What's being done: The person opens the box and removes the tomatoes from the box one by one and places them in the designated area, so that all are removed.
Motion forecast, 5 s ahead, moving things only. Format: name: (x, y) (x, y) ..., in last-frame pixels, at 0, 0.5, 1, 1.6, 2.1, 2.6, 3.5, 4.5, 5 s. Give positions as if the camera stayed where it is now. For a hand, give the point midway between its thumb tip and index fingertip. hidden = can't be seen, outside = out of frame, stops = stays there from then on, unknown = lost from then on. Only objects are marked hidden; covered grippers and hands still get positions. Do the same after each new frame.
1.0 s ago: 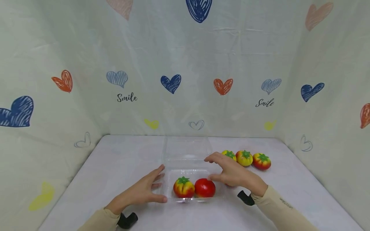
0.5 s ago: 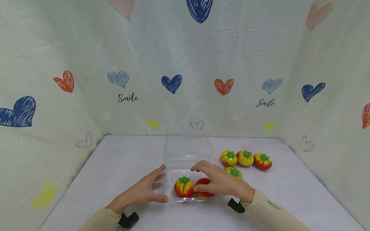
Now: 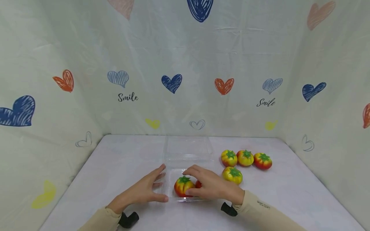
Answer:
red and yellow toy tomato: (184, 187) (184, 187) (185, 187) (186, 183) (199, 172) (218, 165) (249, 161) (252, 172) (252, 174)
right hand: (182, 186) (180, 188) (180, 191) (183, 184) (197, 174) (217, 167) (250, 163) (253, 174) unknown

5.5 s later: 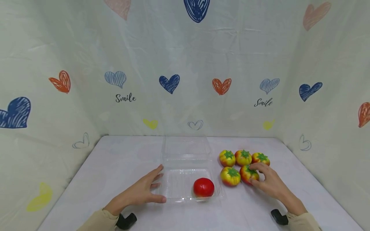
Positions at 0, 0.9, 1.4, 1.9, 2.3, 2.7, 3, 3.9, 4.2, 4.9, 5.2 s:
red and yellow toy tomato: (204, 188) (204, 188) (204, 188) (204, 188) (204, 188) (204, 188) (204, 188) (200, 185) (197, 183) (200, 181) (199, 179)
right hand: (249, 176) (245, 173) (232, 174) (216, 176) (205, 180) (198, 183) (196, 185) (193, 185) (191, 182) (195, 182) (195, 179)

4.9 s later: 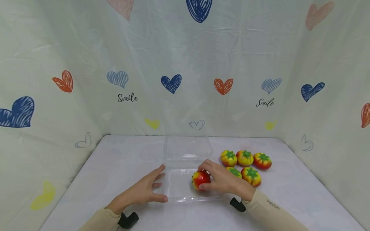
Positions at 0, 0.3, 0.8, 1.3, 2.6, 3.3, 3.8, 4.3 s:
red and yellow toy tomato: (201, 180) (201, 179) (202, 181) (204, 175) (242, 162) (266, 165) (270, 172) (271, 176)
right hand: (197, 181) (197, 179) (198, 182) (201, 175) (243, 166) (268, 169) (273, 176) (273, 180)

